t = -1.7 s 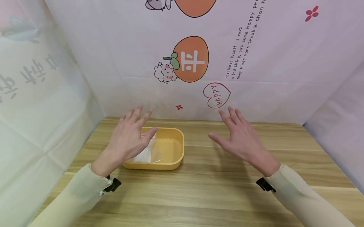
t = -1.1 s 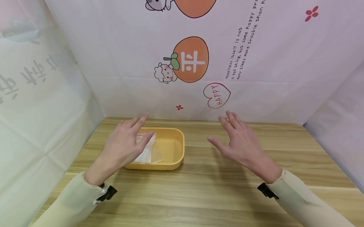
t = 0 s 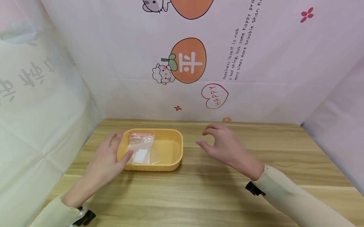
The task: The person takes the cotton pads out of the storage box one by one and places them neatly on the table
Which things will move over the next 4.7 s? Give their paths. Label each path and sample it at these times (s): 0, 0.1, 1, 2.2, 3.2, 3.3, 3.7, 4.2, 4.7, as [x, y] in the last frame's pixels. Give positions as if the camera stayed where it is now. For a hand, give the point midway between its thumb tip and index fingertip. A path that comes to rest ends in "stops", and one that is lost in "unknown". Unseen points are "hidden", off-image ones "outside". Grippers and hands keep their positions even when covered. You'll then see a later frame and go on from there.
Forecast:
left hand: [131, 141] [129, 142] [124, 151] [128, 153] [131, 152] stops
right hand: [203, 139] [202, 140] [193, 143] [177, 143] [165, 148] [164, 149] [161, 149] [152, 143] [147, 146]

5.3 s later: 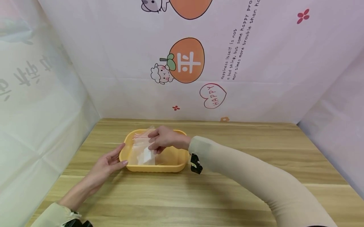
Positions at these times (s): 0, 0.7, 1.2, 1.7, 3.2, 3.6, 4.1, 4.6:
clear zip bag with white cotton pad: [146, 146] [171, 136] [196, 136] [210, 139] [207, 147] stops
right hand: [152, 143] [175, 132] [201, 131] [215, 136] [215, 142] [215, 143] [217, 143] [217, 147]

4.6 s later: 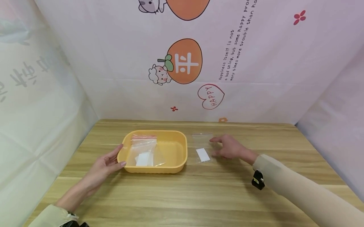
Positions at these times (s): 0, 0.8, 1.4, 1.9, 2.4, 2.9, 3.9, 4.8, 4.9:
right hand: [215, 147] [213, 143] [204, 137] [189, 132] [172, 139] [164, 147] [155, 148] [141, 148] [141, 148]

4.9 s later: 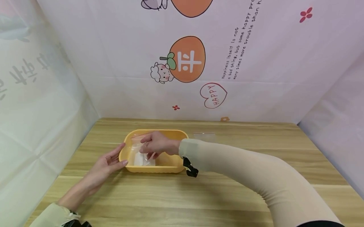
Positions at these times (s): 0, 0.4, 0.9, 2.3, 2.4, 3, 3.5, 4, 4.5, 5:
clear zip bag with white cotton pad: [142, 149] [143, 147] [144, 146] [166, 137] [170, 137] [197, 144] [212, 157] [217, 178] [215, 185] [216, 186]
right hand: [143, 148] [144, 146] [145, 145] [169, 130] [173, 130] [202, 136] [218, 148] [221, 166] [220, 175] [221, 177]

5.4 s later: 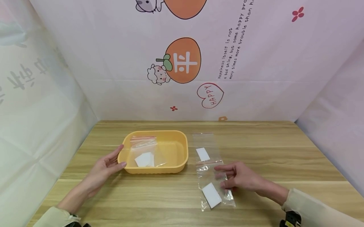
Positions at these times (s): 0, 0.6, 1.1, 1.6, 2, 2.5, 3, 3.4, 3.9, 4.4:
right hand: [221, 177] [222, 178] [224, 179] [223, 184] [222, 184] [223, 169] [207, 149] [191, 142] [177, 143] [170, 144]

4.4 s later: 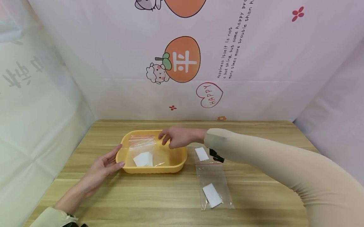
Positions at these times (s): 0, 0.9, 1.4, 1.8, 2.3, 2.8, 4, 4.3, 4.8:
clear zip bag with white cotton pad: [143, 153] [143, 153] [143, 153] [140, 152] [140, 152] [141, 148] [153, 140] [161, 139] [178, 139]
right hand: [169, 143] [159, 145] [156, 146] [140, 143] [140, 148] [143, 146] [156, 137] [164, 136] [181, 135]

